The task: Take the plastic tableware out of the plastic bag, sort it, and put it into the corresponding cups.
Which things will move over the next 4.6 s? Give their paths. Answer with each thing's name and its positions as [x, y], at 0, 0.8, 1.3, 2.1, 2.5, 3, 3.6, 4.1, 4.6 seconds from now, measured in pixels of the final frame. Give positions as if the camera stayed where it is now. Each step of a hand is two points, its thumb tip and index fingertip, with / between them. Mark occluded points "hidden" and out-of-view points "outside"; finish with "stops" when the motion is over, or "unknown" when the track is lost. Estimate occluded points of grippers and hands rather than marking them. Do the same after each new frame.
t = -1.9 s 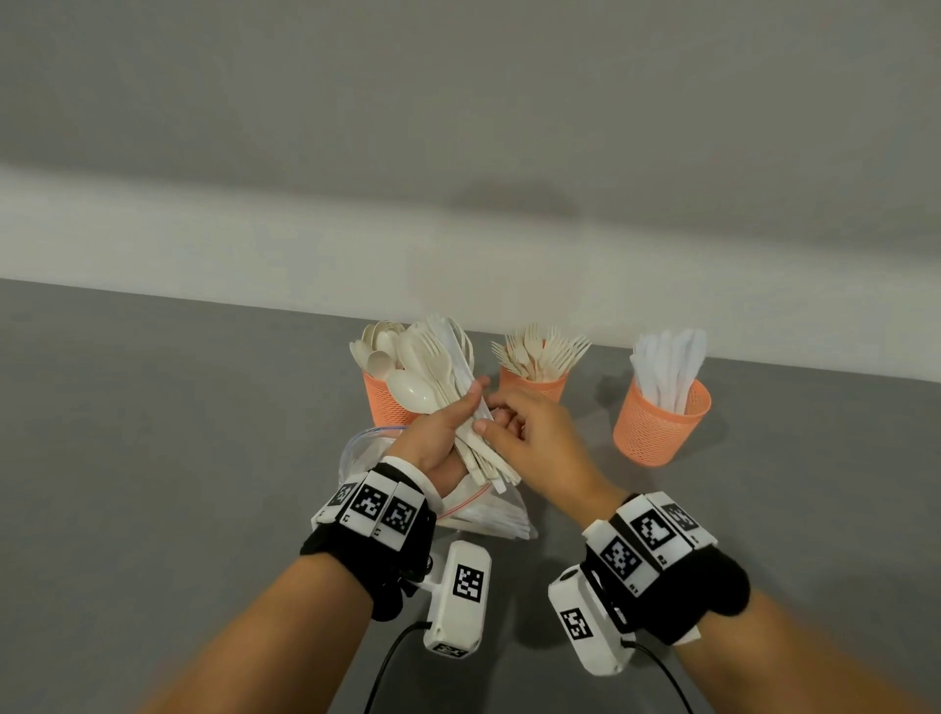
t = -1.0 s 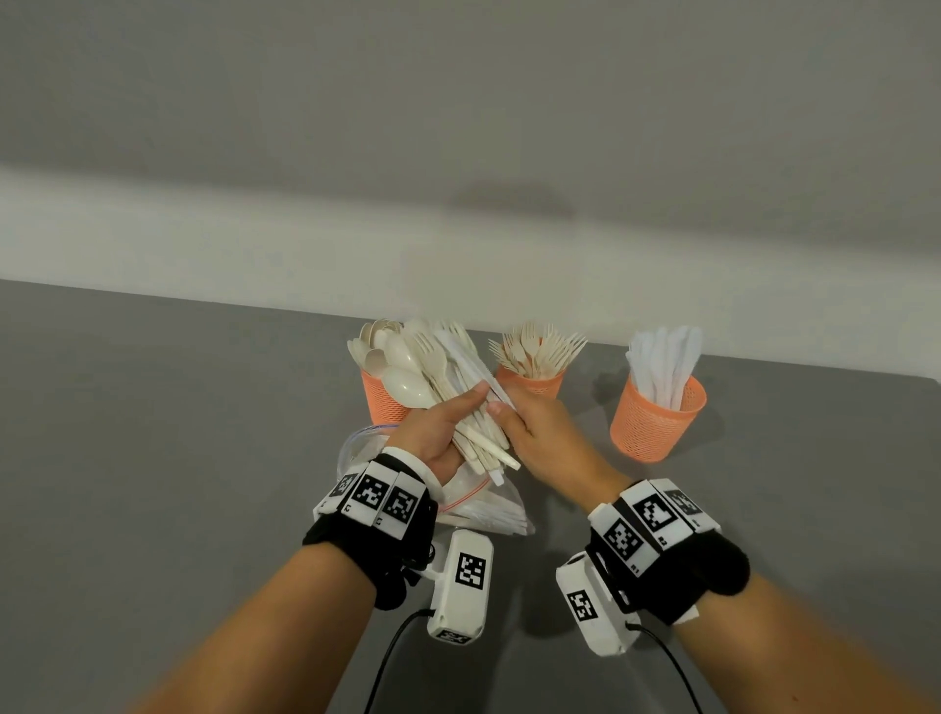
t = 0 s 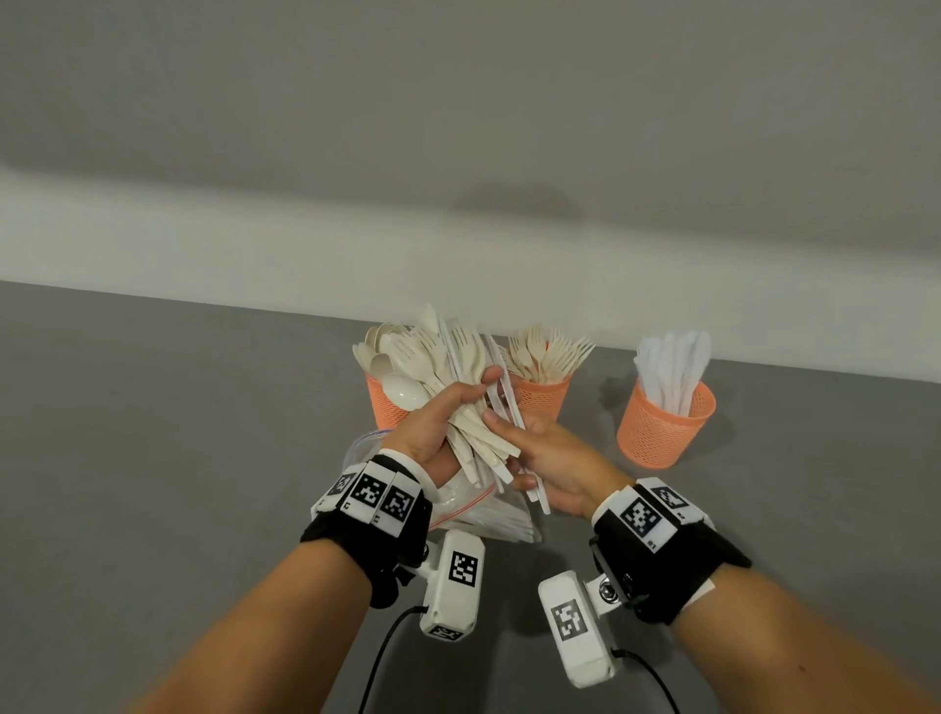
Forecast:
bunch of white plastic cutlery with several spoons: [444, 397] [456, 399] [490, 397] [548, 395] [537, 397] [507, 395] [474, 392] [466, 384] [469, 382]
few white plastic knives: [512, 412] [515, 394] [544, 390] [674, 369] hidden hidden hidden hidden hidden
few white plastic knives: hidden hidden hidden hidden hidden hidden [531, 392] [511, 364] [523, 384]
left hand: [488, 387]/[507, 376] [500, 380]/[520, 379] [536, 393]/[548, 402] [584, 384]/[587, 392] [567, 378]/[578, 384] [532, 382]/[562, 389] [514, 391]/[525, 376] [504, 374]/[523, 374] [506, 409]/[533, 387]
right hand: [480, 406]/[473, 418] [502, 410]/[495, 376] [539, 410]/[525, 429] [672, 341]/[683, 342] [639, 321]/[648, 299] [531, 408]/[533, 399] [527, 383]/[524, 399] [526, 366]/[521, 382] [499, 425]/[507, 404]

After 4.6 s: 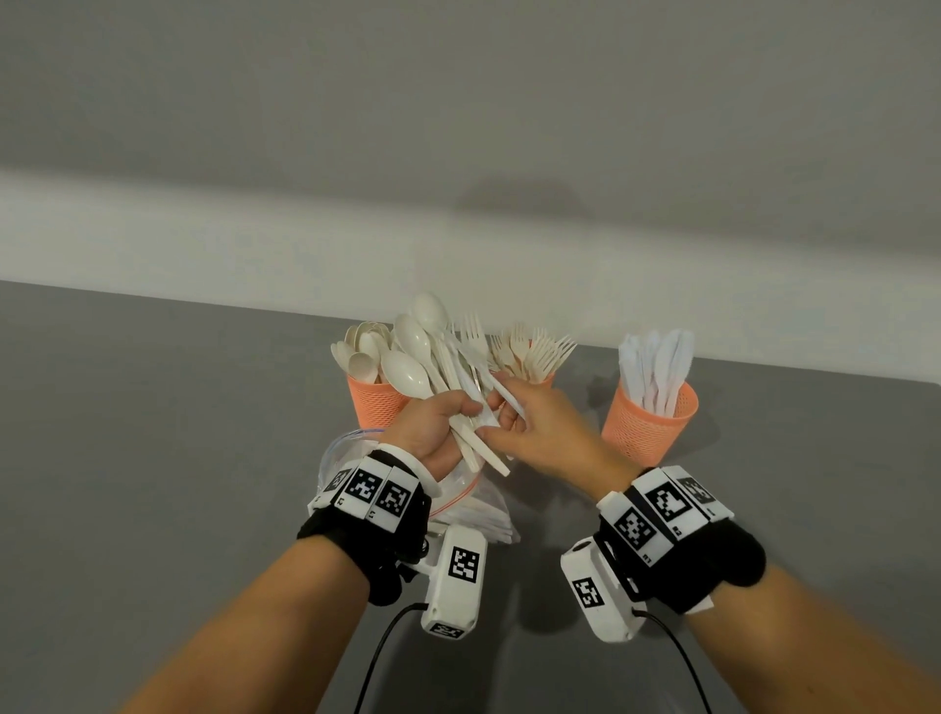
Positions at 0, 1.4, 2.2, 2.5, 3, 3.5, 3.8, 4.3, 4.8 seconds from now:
bunch of white plastic cutlery with several spoons: [444, 383] [449, 383] [512, 392] [513, 393] [495, 399] [458, 398] [447, 396] [434, 383] [408, 363]
few white plastic knives: [497, 386] [601, 422] [650, 375] hidden hidden hidden hidden hidden hidden
bunch of white plastic forks: hidden hidden hidden [555, 390] [541, 406] [524, 390] [536, 375] [554, 334] [547, 305]
left hand: [483, 411]/[509, 388] [483, 376]/[486, 364] [550, 396]/[559, 381] [563, 398]/[566, 382] [527, 420]/[545, 385] [502, 402]/[515, 385] [484, 385]/[505, 381] [467, 368]/[491, 365] [439, 349]/[461, 347]
right hand: [473, 427]/[482, 406] [595, 450]/[589, 457] [649, 349]/[667, 310] [537, 389]/[541, 379] [514, 374]/[504, 367] [524, 355]/[500, 367] [506, 338]/[510, 355] [534, 309]/[530, 315] [510, 320]/[560, 267]

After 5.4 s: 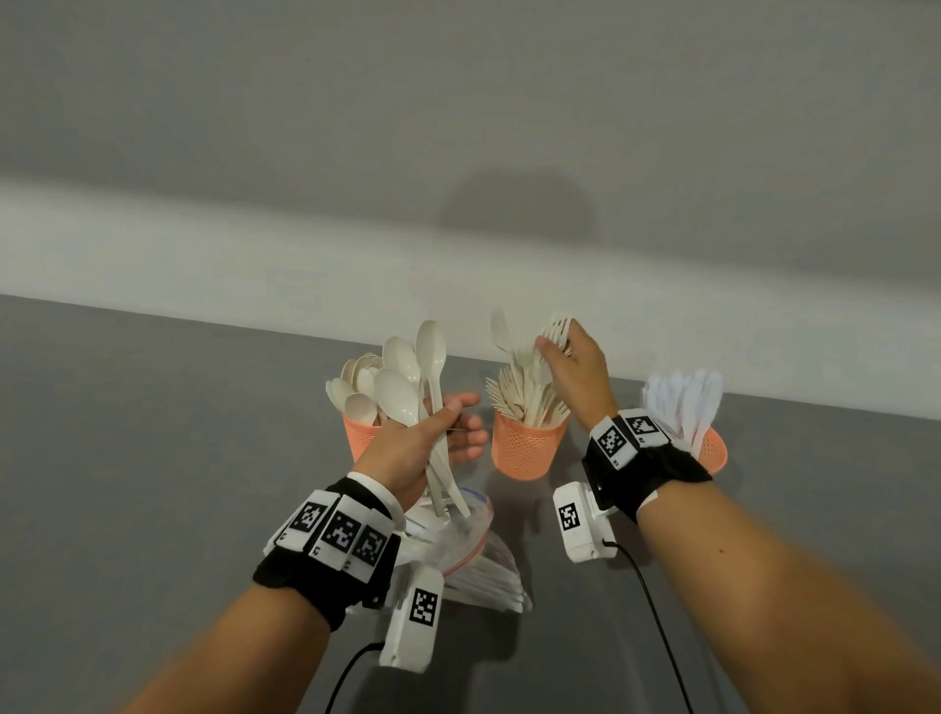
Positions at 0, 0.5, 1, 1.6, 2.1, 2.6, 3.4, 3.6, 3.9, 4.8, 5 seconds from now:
bunch of white plastic cutlery with several spoons: [425, 412] [427, 414] [438, 416] [441, 420] [444, 414] [457, 405] [447, 401] [463, 389] [477, 355] [382, 389] hidden
bunch of white plastic forks: [541, 362] [518, 376] [540, 386] hidden hidden hidden hidden hidden hidden hidden hidden
single white plastic fork: hidden hidden hidden hidden hidden [463, 377] [539, 393] hidden hidden hidden hidden
left hand: [458, 400]/[479, 400] [460, 400]/[481, 401] [469, 403]/[490, 404] [474, 403]/[500, 402] [485, 436]/[470, 404] [480, 422]/[485, 399] [468, 412]/[470, 405] [471, 422]/[471, 386] [374, 392]/[329, 329] [392, 428]/[336, 362] [368, 419]/[325, 384]
right hand: [544, 338]/[544, 341] [503, 327]/[500, 283] [539, 341]/[535, 352] [515, 363]/[510, 342] [454, 389]/[463, 413] [462, 369]/[467, 382] [514, 372]/[527, 348] [440, 369]/[428, 390] [476, 322]/[470, 323] [390, 363]/[392, 341] [392, 347]/[400, 316]

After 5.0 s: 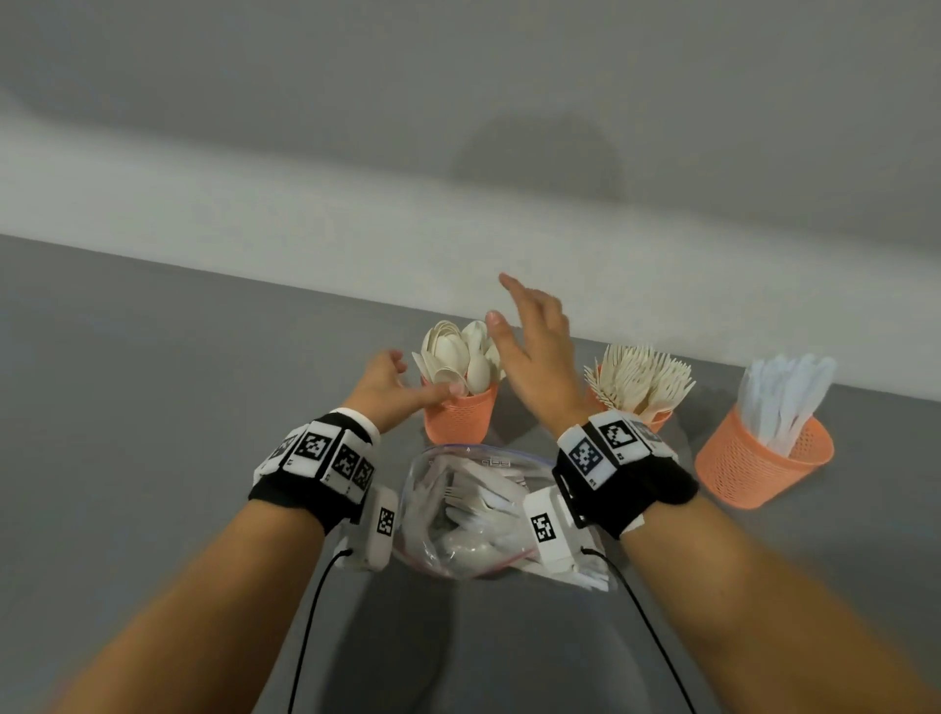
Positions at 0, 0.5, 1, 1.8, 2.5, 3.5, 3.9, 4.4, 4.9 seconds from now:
clear plastic zip bag: [473, 515] [491, 514] [505, 506] [527, 512] [538, 508] stops
small bunch of mixed white plastic cutlery: hidden [493, 495] [563, 489] [679, 467] [630, 461] [610, 468] [632, 470] [644, 467] [635, 412]
bunch of white plastic knives: hidden hidden hidden hidden hidden [639, 459] [670, 469] [685, 472] [760, 444]
left hand: [455, 388]/[404, 350] [453, 527]/[455, 458] [460, 507]/[477, 425] [499, 516]/[479, 455] [663, 497]/[662, 464] [637, 468]/[652, 461] [660, 466]/[677, 462] [670, 479]/[700, 455] [653, 411]/[680, 425]
right hand: [489, 315]/[494, 282] [517, 565]/[519, 508] [532, 531]/[540, 491] [660, 429]/[653, 441] [611, 421]/[602, 449] [650, 423]/[626, 428] [648, 423]/[652, 422] [664, 431]/[651, 427] [762, 391]/[740, 404]

